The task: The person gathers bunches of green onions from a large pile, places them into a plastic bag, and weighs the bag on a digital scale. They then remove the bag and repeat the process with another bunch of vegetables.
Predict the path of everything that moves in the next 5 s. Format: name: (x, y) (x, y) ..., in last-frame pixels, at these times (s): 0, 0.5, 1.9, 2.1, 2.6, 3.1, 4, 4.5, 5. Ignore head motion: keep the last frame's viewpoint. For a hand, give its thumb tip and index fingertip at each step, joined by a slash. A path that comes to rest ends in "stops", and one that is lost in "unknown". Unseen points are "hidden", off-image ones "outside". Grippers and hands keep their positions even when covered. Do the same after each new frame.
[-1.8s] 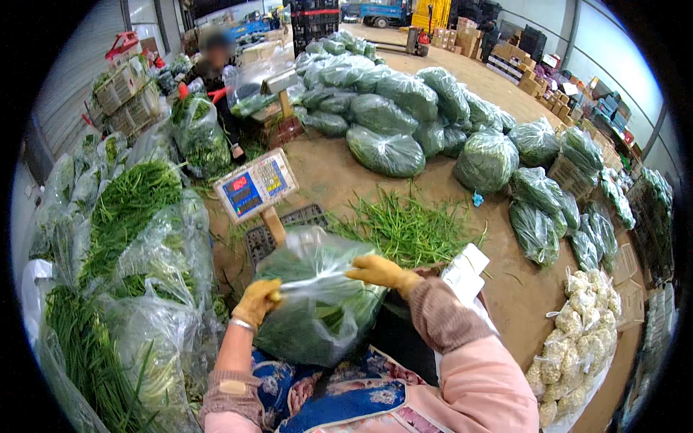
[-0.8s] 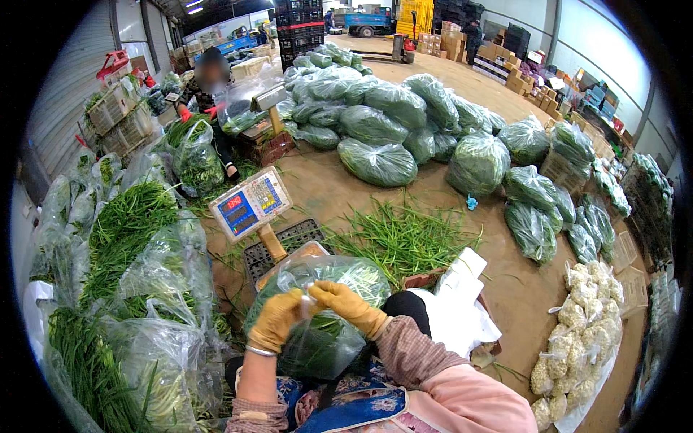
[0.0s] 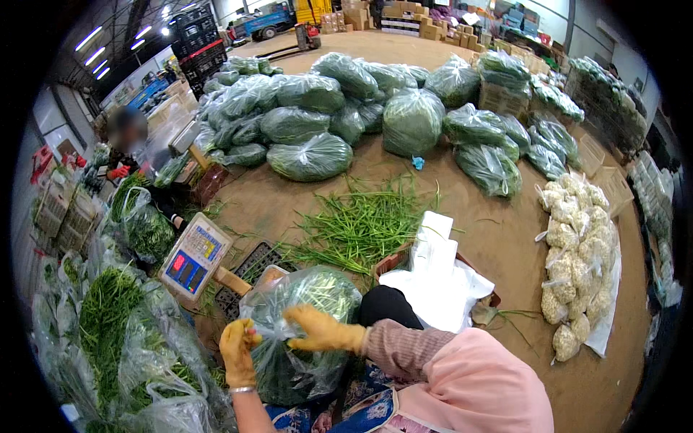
filled plastic bag of green vegetables: (301, 330) (322, 252) (499, 147) stops
thin translucent plastic bag: hidden hidden (425, 283) (437, 307) (327, 302) (268, 344) (284, 312) (283, 320) (270, 334)
left hand: (241, 320)/(249, 318) (213, 315)/(210, 305) (421, 301)/(423, 308) (432, 291)/(429, 301) (280, 291)/(284, 285) (238, 349)/(236, 348) (251, 361)/(200, 345) (210, 368)/(209, 365) (161, 370)/(164, 355)
right hand: (292, 348)/(290, 338) (355, 186)/(356, 188) (467, 265)/(452, 267) (445, 288)/(440, 287) (418, 261)/(414, 255) (260, 330)/(261, 328) (311, 233)/(311, 230) (341, 216)/(332, 210) (340, 269)/(332, 253)

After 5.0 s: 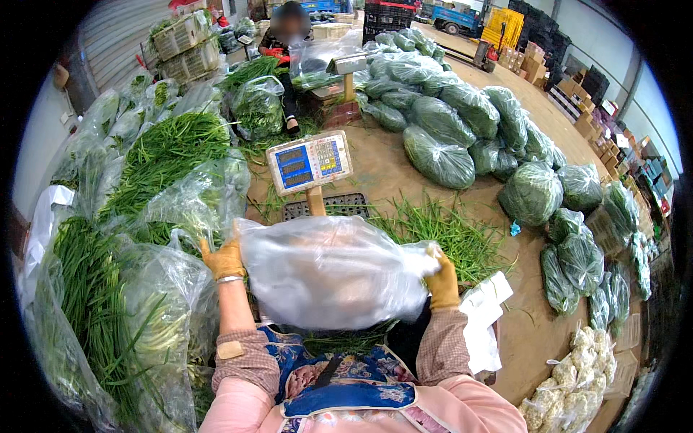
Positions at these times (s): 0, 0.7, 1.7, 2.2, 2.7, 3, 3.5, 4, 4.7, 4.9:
thin translucent plastic bag: (330, 271) (355, 281) (343, 268) (294, 301) (283, 306) (290, 302) (296, 290) (303, 298) (304, 281) (299, 282)
large clear plastic cover sheet: (54, 341) (54, 341) (54, 341) hidden (54, 361) (50, 356) (69, 348) hidden hidden hidden
left hand: (197, 231)/(210, 221) (287, 270)/(280, 266) (112, 336)/(113, 338) (63, 348)/(57, 341) (65, 324)/(49, 311) (62, 337)/(60, 335) (123, 348)/(123, 347) unknown
right hand: (423, 262)/(423, 245) (426, 261)/(423, 261) (347, 286)/(346, 283) (247, 276)/(241, 269) (227, 295)/(223, 290) (244, 298)/(241, 293) (244, 306)/(240, 302) (257, 299)/(255, 296) (275, 305)/(271, 300) (270, 307)/(266, 303)

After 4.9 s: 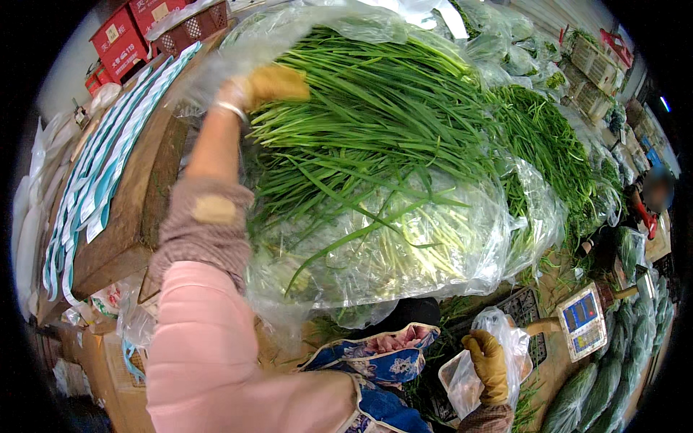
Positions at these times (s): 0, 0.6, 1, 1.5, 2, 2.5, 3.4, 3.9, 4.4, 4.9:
thin translucent plastic bag: (489, 357) (486, 362) (478, 344) stops
large clear plastic cover sheet: (249, 43) (288, 72) (295, 46) (285, 45) (281, 43) (291, 48) (297, 60) (302, 78) stops
bunch of green onions: (319, 184) (319, 184) (319, 184) (372, 153) (380, 156) (379, 162) (342, 186) (345, 237) (352, 276) (491, 365)
left hand: (288, 93)/(292, 72) (326, 89)/(347, 59) (327, 37)/(339, 15) (329, 21)/(336, 4) (334, 23)/(339, 10) (333, 26)/(333, 19) (338, 85)/(343, 58) (366, 293)/(392, 293) (378, 346)/(401, 332) (435, 375)/(444, 365)
right hand: (468, 343)/(470, 335) (478, 311)/(477, 305) (471, 154)/(462, 143) (430, 114)/(441, 112) (442, 128)/(452, 122) (428, 139)/(437, 131) (375, 248)/(416, 202) (386, 301)/(419, 278) (363, 361)/(405, 324) (447, 391)/(447, 379)

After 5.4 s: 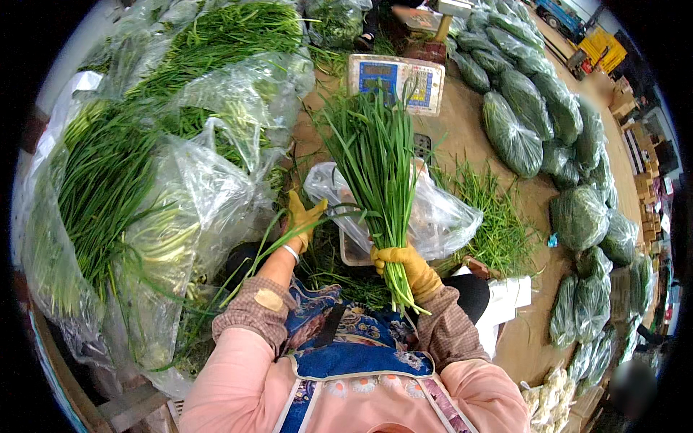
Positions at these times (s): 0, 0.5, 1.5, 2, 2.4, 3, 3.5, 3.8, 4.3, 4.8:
thin translucent plastic bag: (417, 214) (407, 195) (372, 210) stops
large clear plastic cover sheet: (49, 249) (49, 249) (49, 249) (49, 249) (49, 249) (49, 249) (34, 289) (43, 263) stops
bunch of green onions: (379, 189) (325, 171) (408, 206) stops
bunch of green onions: hidden hidden (121, 205) (121, 205) (121, 205) (121, 205) (121, 205) (107, 223) (115, 219) (176, 207)
few loose green onion stalks: hidden hidden (300, 228) (243, 270) (257, 254) (197, 239) (246, 167) (259, 158) (255, 168) (191, 290)
left hand: (322, 197)/(307, 195) (314, 179)/(306, 180) (315, 200)/(312, 197) (310, 260)/(308, 254) (140, 271)/(137, 271) (155, 276)/(156, 274) (52, 284)/(34, 283) (91, 299)/(55, 281) (95, 294)/(91, 295) (154, 299)/(144, 305)
right hand: (381, 256)/(373, 243) (383, 222)/(379, 198) (284, 278)/(274, 250) (258, 251)/(257, 243) (251, 246)/(250, 228) (217, 262)/(225, 265) (282, 184)/(285, 197) (296, 184)/(297, 196) (294, 193)/(294, 206) (159, 275)/(166, 273)

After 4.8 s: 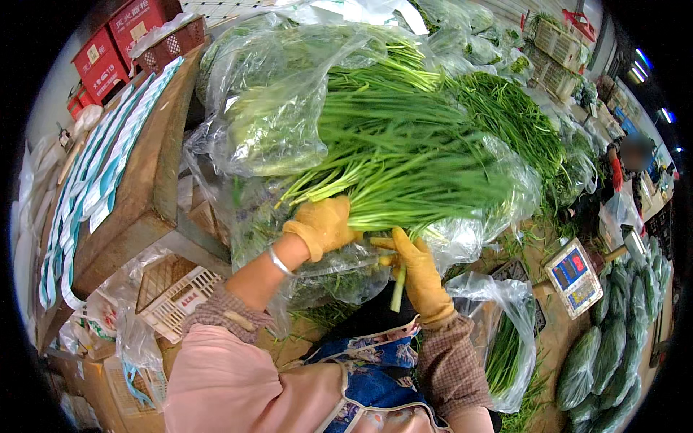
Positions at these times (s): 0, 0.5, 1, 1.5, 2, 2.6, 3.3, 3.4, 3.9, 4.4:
thin translucent plastic bag: (500, 338) (500, 338) (500, 338) (500, 338) (500, 338) (500, 338) (502, 342) (503, 340) (517, 329) (520, 325)
large clear plastic cover sheet: (273, 103) (278, 83) (313, 118) (313, 118) (313, 118) (313, 118) (313, 118) (313, 118) (313, 118) (251, 54)
bunch of green onions: (412, 193) (406, 211) (430, 203) (450, 241) (451, 245) (467, 253) (454, 283) (452, 283) (515, 355) (521, 334)
left hand: (359, 228)/(334, 214) (328, 119)/(316, 133) (405, 238)/(391, 204) (349, 189)/(337, 191) (419, 285)/(401, 281) (442, 297)/(458, 276) (473, 284)/(471, 277) (474, 278)/(472, 273) (487, 268)/(492, 237) (250, 82)/(232, 72)
right hand: (401, 230)/(392, 230) (408, 220)/(387, 231) (408, 218)/(395, 209) (445, 285)/(442, 272) (437, 288)/(430, 276) (437, 306)/(441, 283) (478, 355)/(500, 333) (480, 354)/(500, 334) (504, 374)/(513, 368) (515, 350)/(530, 337)

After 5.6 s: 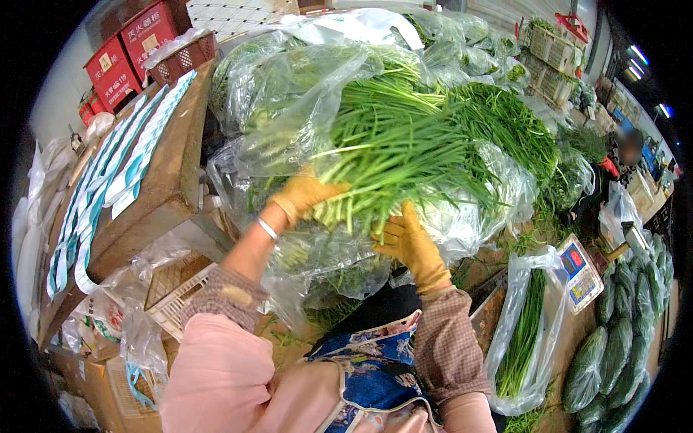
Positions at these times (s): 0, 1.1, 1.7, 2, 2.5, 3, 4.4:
bunch of green onions: (395, 168) (433, 211) (429, 213) (433, 215) (439, 205) (444, 224) (428, 224)
left hand: (347, 190)/(334, 173) (451, 246)/(458, 233) (443, 251)/(455, 233) (453, 244)/(467, 229) (436, 261)/(420, 221) (386, 200)/(356, 195) (260, 139)/(257, 123)
right hand: (409, 206)/(385, 215) (456, 251)/(450, 247) (506, 182)/(508, 178) (501, 310)/(501, 303) (455, 233)/(435, 223) (465, 244)/(457, 238) (453, 245)/(450, 236)

